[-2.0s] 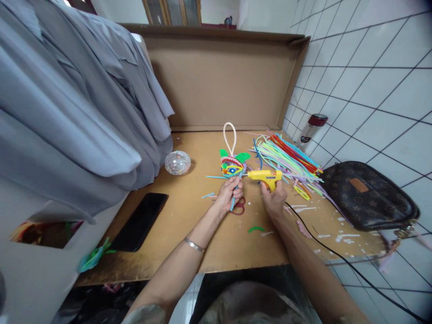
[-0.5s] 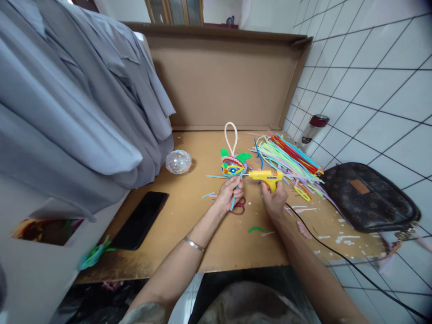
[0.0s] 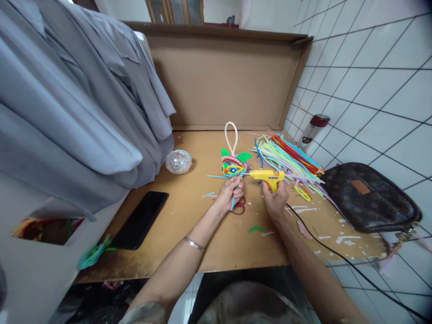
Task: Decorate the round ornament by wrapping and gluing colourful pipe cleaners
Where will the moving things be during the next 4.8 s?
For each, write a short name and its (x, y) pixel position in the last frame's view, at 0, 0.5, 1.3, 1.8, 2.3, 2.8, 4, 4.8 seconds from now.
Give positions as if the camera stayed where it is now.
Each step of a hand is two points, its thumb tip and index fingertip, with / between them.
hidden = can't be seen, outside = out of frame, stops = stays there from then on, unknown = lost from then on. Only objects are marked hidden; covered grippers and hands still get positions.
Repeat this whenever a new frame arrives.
yellow hot glue gun: (268, 177) (266, 177) (268, 176) (281, 179) (291, 187) (294, 190) stops
light blue pipe cleaner: (235, 193) (235, 193) (235, 193) (235, 193) (232, 191) (232, 180) (235, 160) (235, 162)
left hand: (244, 177)/(240, 180) (245, 177)/(240, 181) (245, 177)/(240, 181) (244, 176)/(239, 180) (243, 174)/(237, 179) (242, 166)/(237, 171) (230, 159)/(231, 161) (232, 162)/(233, 163)
right hand: (264, 181)/(270, 183) (263, 182)/(269, 183) (264, 181)/(269, 183) (277, 182)/(284, 184) (288, 188)/(294, 188) (244, 171)/(244, 175) unknown

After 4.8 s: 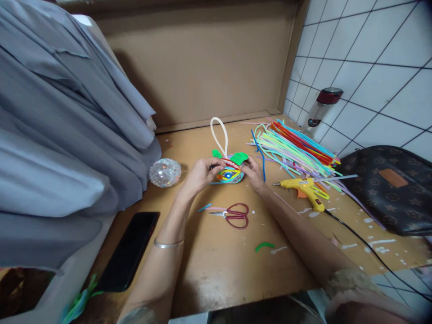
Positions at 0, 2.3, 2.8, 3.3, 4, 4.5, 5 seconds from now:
left hand: (226, 168)/(227, 169) (230, 167)/(230, 170) (231, 168)/(232, 170) (227, 167)/(229, 167) (215, 166)/(215, 169) (217, 168)/(215, 171) (220, 169)/(218, 173)

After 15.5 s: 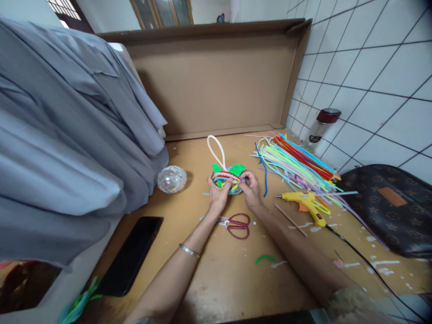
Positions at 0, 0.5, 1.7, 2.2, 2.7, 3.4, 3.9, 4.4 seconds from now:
colourful round ornament with green ears and loop: (229, 181) (230, 181) (232, 181) (235, 181) stops
light blue pipe cleaner: (226, 179) (227, 179) (227, 178) (230, 177) (236, 176) (238, 176) stops
left hand: (230, 178)/(214, 172) (232, 178)/(213, 172) (233, 177)/(216, 171) (229, 177)/(218, 172) (225, 175)/(223, 180) (228, 177)/(224, 181) (232, 178)/(226, 179) (234, 180)/(220, 179)

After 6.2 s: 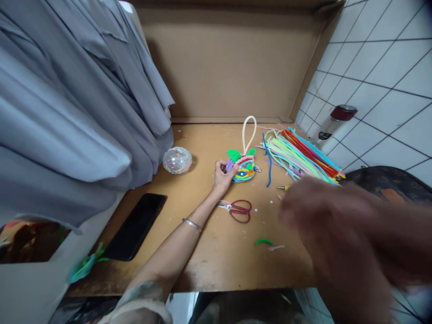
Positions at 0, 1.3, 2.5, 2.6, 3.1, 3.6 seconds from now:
right hand: (289, 182)/(294, 168) (248, 164)/(257, 154) stops

